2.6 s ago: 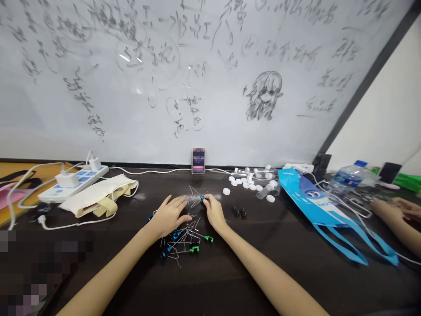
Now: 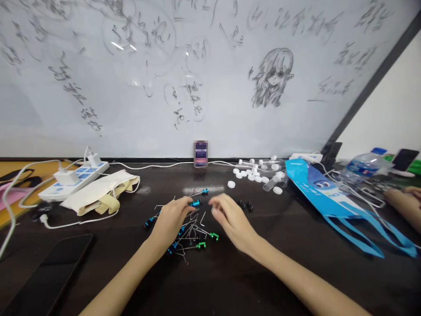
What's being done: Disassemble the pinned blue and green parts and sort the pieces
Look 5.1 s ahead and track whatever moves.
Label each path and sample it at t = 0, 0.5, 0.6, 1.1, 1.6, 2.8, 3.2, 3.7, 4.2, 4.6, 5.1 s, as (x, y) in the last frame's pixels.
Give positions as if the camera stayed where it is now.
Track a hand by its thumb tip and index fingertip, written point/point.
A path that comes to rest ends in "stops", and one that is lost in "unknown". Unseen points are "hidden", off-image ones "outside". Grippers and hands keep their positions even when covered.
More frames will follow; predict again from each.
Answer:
blue clip with wire pin: (193, 204) (200, 210) (200, 210) (192, 208) stops
small black thumb screw: hidden (207, 210) (207, 210) hidden hidden (198, 207) stops
left hand: (192, 206)/(195, 204) (204, 214)/(203, 211) (202, 215)/(201, 212) (192, 209)/(194, 205) (192, 212)/(194, 208) (193, 210)/(194, 206) (196, 211)/(196, 208) (196, 211)/(195, 207) (192, 209)/(192, 204) stops

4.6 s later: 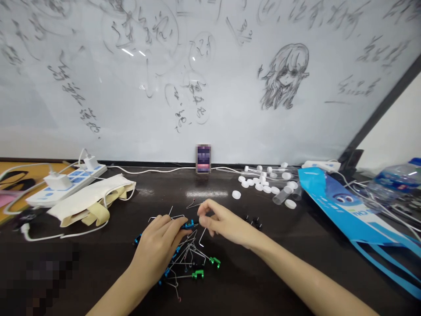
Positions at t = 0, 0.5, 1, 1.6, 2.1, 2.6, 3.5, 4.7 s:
blue clip with wire pin: (188, 225) (191, 227) (190, 225) (183, 219) (183, 217) (189, 221) (195, 210) hidden
small black thumb screw: (196, 225) (197, 224) (198, 224) (212, 200) (237, 205) (238, 210) (240, 221) (240, 221)
left hand: (187, 229)/(187, 221) (188, 230)/(190, 224) (189, 230)/(190, 223) (186, 224)/(184, 218) (182, 221)/(184, 217) (182, 221)/(185, 220) (185, 202)/(183, 196) (159, 227)/(150, 231)
right hand: (199, 221)/(201, 220) (198, 224)/(202, 229) (198, 231)/(195, 215) (213, 200)/(210, 200) (238, 204)/(234, 204) (226, 214)/(228, 210) (214, 204)/(205, 199) (201, 214)/(193, 211)

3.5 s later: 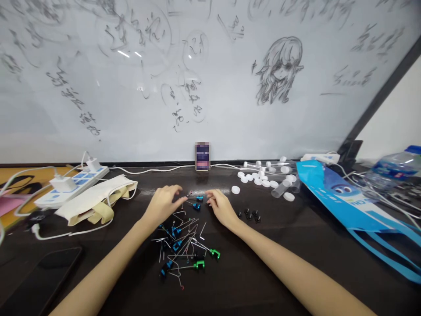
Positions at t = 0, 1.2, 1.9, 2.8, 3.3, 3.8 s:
blue clip with wire pin: hidden (145, 229) (180, 201) (189, 198) (189, 201) (189, 220)
left hand: (185, 198)/(182, 192) (160, 222)/(152, 226) (168, 201)/(168, 203) (154, 229)/(159, 227) (157, 218)/(153, 219) (186, 226)/(191, 228)
right hand: (213, 199)/(205, 194) (200, 208)/(193, 206) (188, 206)/(184, 211) (201, 188)/(204, 203) (198, 191)/(204, 201) (190, 206)/(200, 218)

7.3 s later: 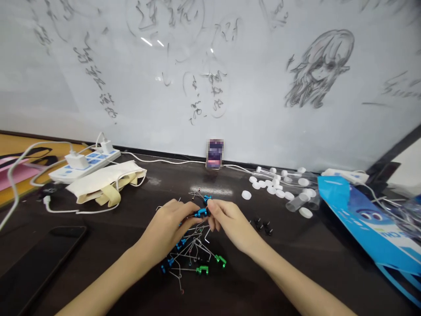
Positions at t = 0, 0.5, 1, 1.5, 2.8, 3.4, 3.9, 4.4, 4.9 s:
blue clip with wire pin: (201, 212) (197, 210) (195, 213) (197, 214) (199, 217) (196, 214) (200, 217) (189, 234) (196, 240)
small black thumb screw: hidden hidden (203, 213) hidden hidden (204, 216) (208, 218) (207, 226) (206, 235)
left hand: (199, 218)/(199, 214) (197, 216)/(197, 212) (195, 217)/(196, 212) (195, 217)/(196, 214) (199, 219)/(196, 216) (196, 218)/(193, 217) (199, 219)/(196, 220) (193, 226)/(187, 240) (200, 238)/(196, 252)
right hand: (208, 203)/(206, 216) (208, 204)/(209, 225) (203, 214)/(205, 210) (204, 215)/(206, 219) (207, 208)/(207, 222) (200, 227)/(204, 203) (206, 208)/(205, 221) (203, 232)/(196, 229) (207, 226)/(207, 236)

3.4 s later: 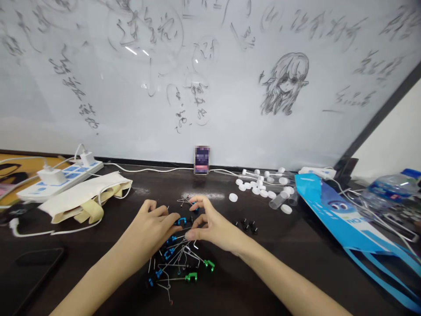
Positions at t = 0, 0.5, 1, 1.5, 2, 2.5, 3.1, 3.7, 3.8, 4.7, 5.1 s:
blue clip with wire pin: (181, 221) (185, 224) (173, 241) (180, 247) (172, 256) (187, 211) stops
blue clip with wire pin: hidden hidden hidden hidden hidden (154, 236) (154, 236) (155, 233) (153, 233) (174, 216) (178, 221)
small black thumb screw: (189, 222) (192, 224) (191, 232) (189, 242) (207, 263) (244, 241) (243, 234) stops
left hand: (181, 225)/(179, 225) (183, 226)/(181, 227) (177, 233)/(172, 248) (184, 244)/(180, 258) (173, 254)/(176, 262) (188, 214)/(188, 212) (160, 220)/(161, 222) (161, 218)/(166, 225) (164, 212)/(169, 219) (179, 221)/(176, 232) (174, 227)/(175, 226)
right hand: (185, 233)/(189, 209) (191, 214)/(190, 227) (186, 238)/(179, 235) (190, 231)/(191, 241) (216, 270)/(202, 270) (245, 238)/(243, 242) (193, 231)/(190, 235) (186, 226)/(184, 234) (185, 222)/(184, 232) (179, 211)/(186, 219) (182, 210)/(188, 237)

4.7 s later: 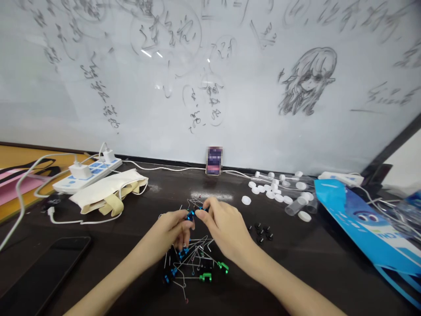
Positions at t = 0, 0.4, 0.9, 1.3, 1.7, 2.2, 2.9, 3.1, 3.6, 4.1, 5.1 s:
blue clip with wire pin: (191, 216) (194, 221) (192, 215) (192, 216) (193, 218) (194, 220) (192, 217) (192, 216) (194, 216) (188, 223) (186, 225)
left hand: (195, 221)/(192, 232) (190, 226)/(191, 226) (183, 224)/(186, 224) (183, 225)/(186, 224) (184, 227)/(186, 224) (186, 225)/(185, 224) (184, 223)/(185, 221) (185, 221)/(186, 220) (191, 219)/(188, 226) (189, 219)/(188, 240) (186, 219)/(182, 240)
right hand: (196, 212)/(202, 219) (199, 211)/(204, 238) (198, 214)/(199, 220) (196, 221)/(198, 206) (197, 219)/(201, 209) (200, 213)/(197, 219) (198, 214)/(198, 215) (195, 223)/(198, 207) (202, 209)/(201, 222) (196, 218)/(195, 220) (199, 224)/(188, 222)

